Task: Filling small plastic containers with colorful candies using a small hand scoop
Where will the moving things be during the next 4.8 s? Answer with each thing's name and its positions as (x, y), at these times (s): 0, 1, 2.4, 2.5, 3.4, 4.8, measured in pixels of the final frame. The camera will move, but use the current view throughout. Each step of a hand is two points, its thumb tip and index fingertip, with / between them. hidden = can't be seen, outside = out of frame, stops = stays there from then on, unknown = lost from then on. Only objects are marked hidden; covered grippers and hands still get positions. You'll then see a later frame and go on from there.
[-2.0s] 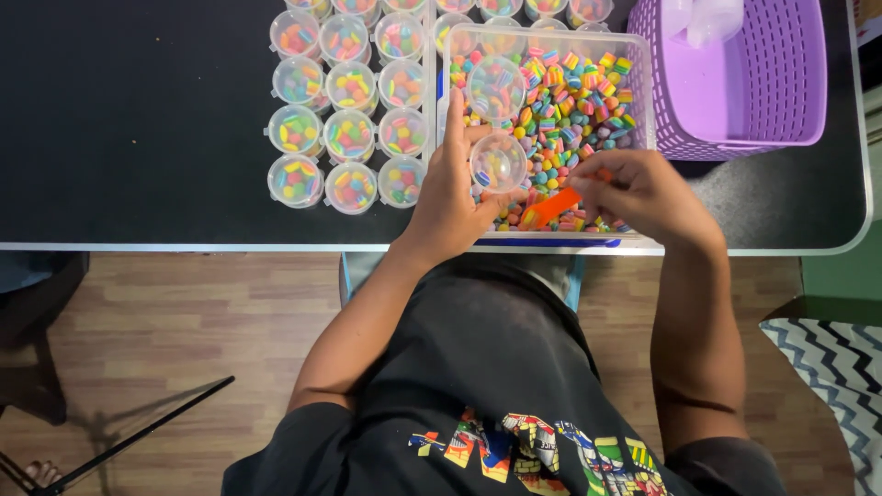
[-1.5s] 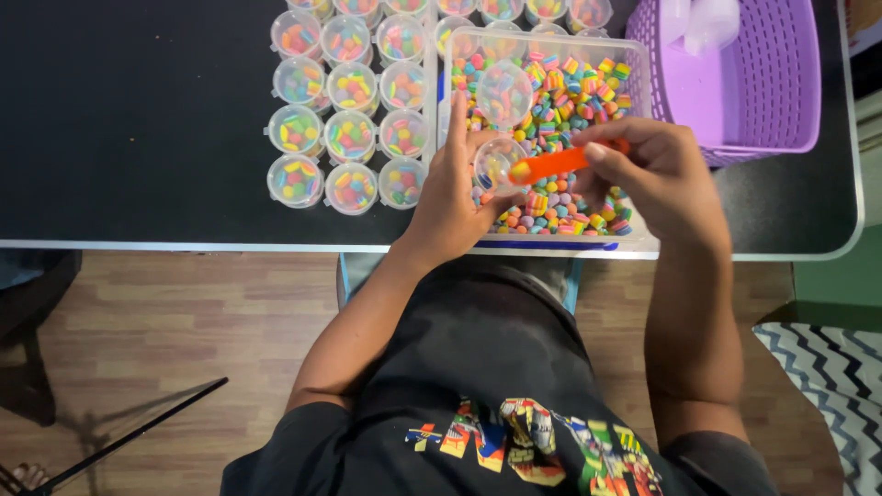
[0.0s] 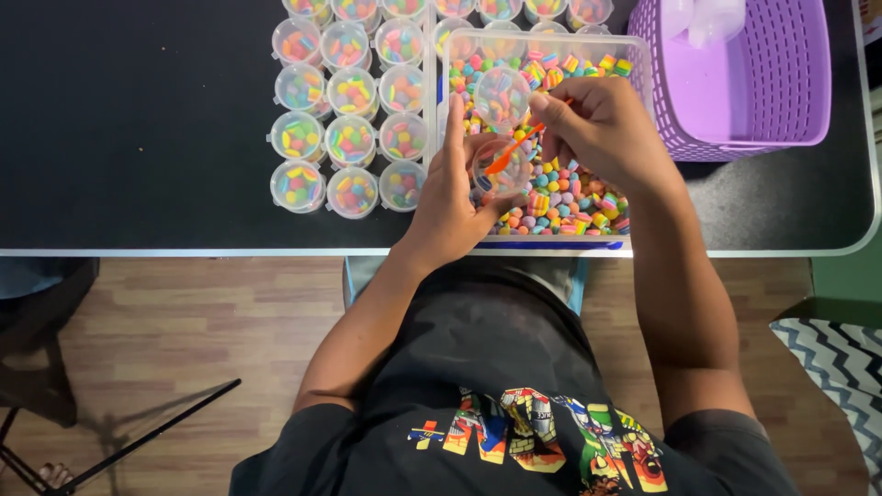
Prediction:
small orange plastic scoop: (518, 145) (519, 146) (643, 183) (643, 187) (627, 186) (590, 177)
right hand: (530, 97)/(548, 144) (524, 137)/(523, 140) (676, 177)/(662, 172) (674, 183)/(659, 179) (644, 159)/(639, 172) (601, 167)/(588, 160)

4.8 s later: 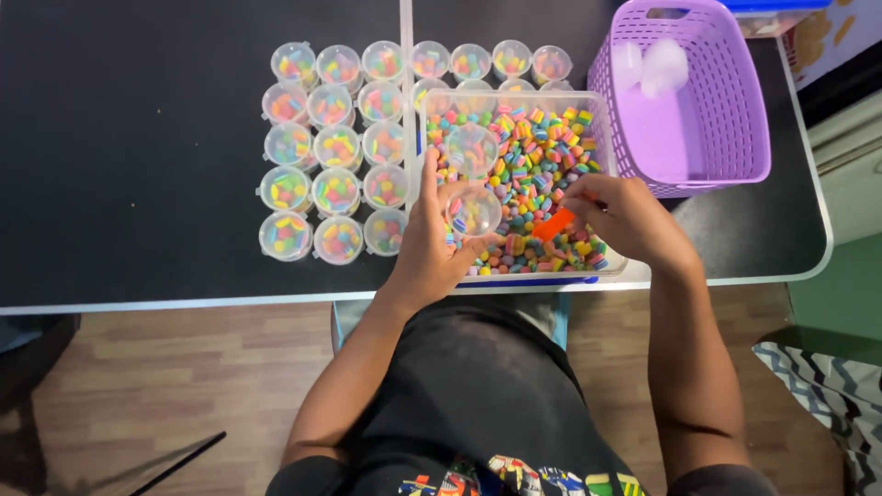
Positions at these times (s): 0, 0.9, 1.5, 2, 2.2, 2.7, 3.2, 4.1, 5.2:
small orange plastic scoop: (562, 219) (526, 246) (559, 199) (513, 192) (510, 198) (496, 209) (497, 215) (544, 198) (598, 242)
right hand: (571, 210)/(560, 204) (535, 233)/(527, 233) (576, 170)/(571, 177) (531, 175)/(526, 175) (531, 184)/(520, 179) (522, 201)/(509, 207) (526, 202)/(514, 212) (572, 188)/(567, 189) (612, 225)/(609, 237)

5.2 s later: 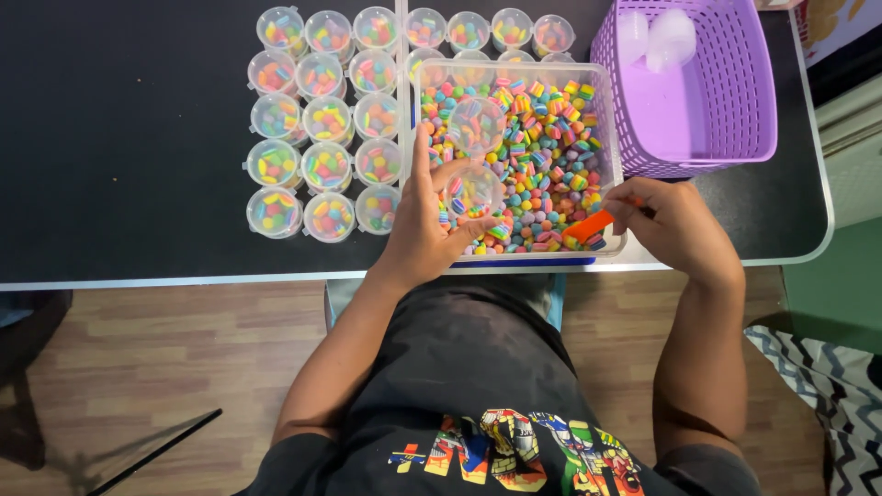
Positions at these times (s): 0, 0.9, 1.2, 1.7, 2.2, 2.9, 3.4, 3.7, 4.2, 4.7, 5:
small orange plastic scoop: (597, 222) (577, 179) (514, 172) (502, 176) (495, 193) (487, 190) (579, 182) (584, 187) (570, 188) (553, 188) (552, 188)
right hand: (612, 205)/(608, 217) (604, 153)/(595, 160) (535, 150)/(530, 145) (532, 179)/(506, 174) (533, 189)/(511, 196) (527, 190)/(501, 198) (633, 177)/(610, 172) (599, 178)/(594, 175) (580, 184)/(572, 181) (575, 191)/(566, 197) (573, 200)/(565, 204)

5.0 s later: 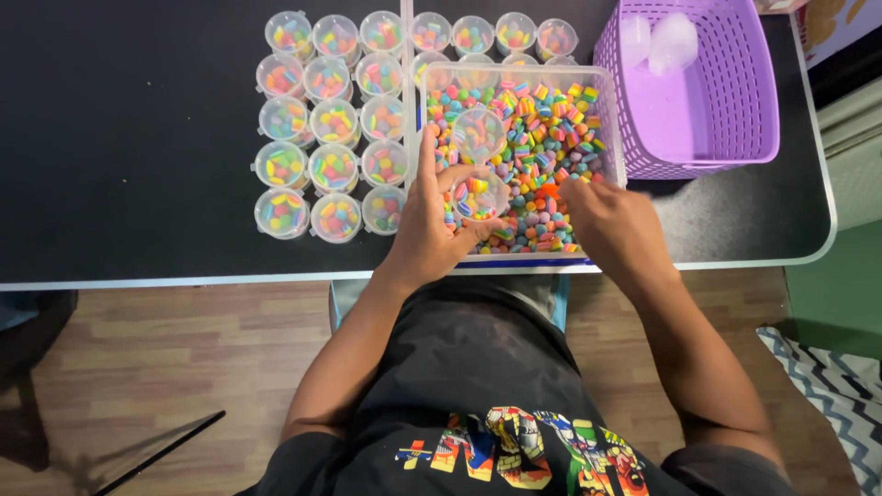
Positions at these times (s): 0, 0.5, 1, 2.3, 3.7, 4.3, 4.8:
small orange plastic scoop: (555, 190) (572, 188) (564, 187) (561, 185) (542, 188) (530, 205) (540, 192)
right hand: (576, 201)/(568, 206) (587, 187)/(583, 184) (580, 183)/(568, 180) (579, 170)/(574, 171) (552, 163)/(547, 165) (538, 180)/(536, 187) (550, 166)/(545, 170)

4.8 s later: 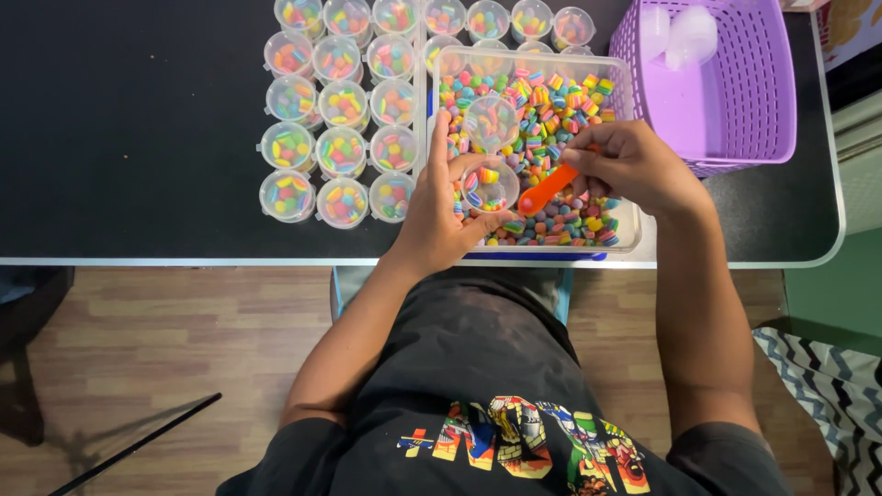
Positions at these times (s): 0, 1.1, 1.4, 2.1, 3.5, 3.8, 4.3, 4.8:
small orange plastic scoop: (553, 183) (526, 170) (556, 154) (626, 172) (582, 185) (597, 171) (586, 167) (585, 161)
right hand: (565, 157)/(559, 161) (540, 148)/(533, 156) (580, 131)/(574, 132) (642, 171)/(642, 175) (601, 179)/(597, 179) (624, 159)/(618, 158) (600, 153)/(596, 155) (608, 141)/(608, 144)

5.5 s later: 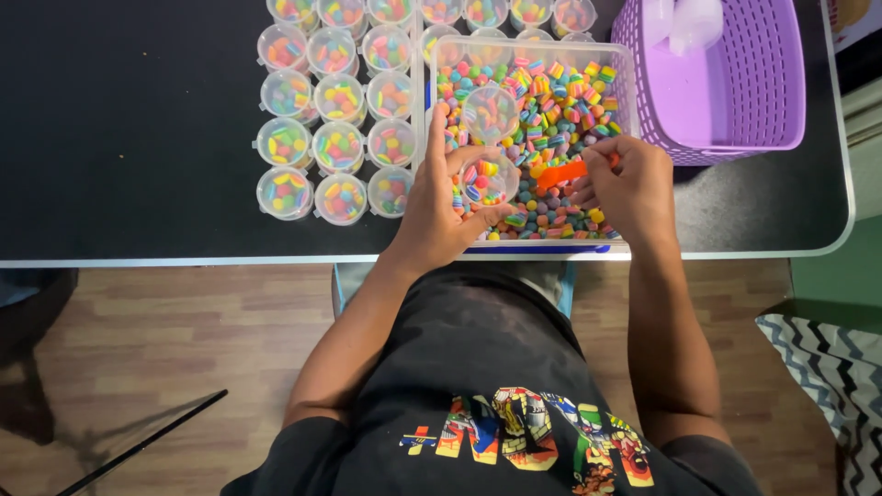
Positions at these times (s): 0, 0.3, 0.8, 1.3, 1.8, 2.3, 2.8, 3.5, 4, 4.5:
small orange plastic scoop: (571, 171) (564, 170) (546, 176) (535, 171) (532, 168) (526, 177) (573, 158) (544, 159) (559, 147) (568, 171)
right hand: (591, 149)/(584, 153) (584, 151)/(580, 155) (562, 156)/(559, 160) (544, 156)/(540, 157) (539, 151)/(531, 156) (531, 161)/(526, 168) (595, 133)/(591, 146) (563, 150)/(551, 138) (585, 138)/(576, 127) (583, 164)/(578, 159)

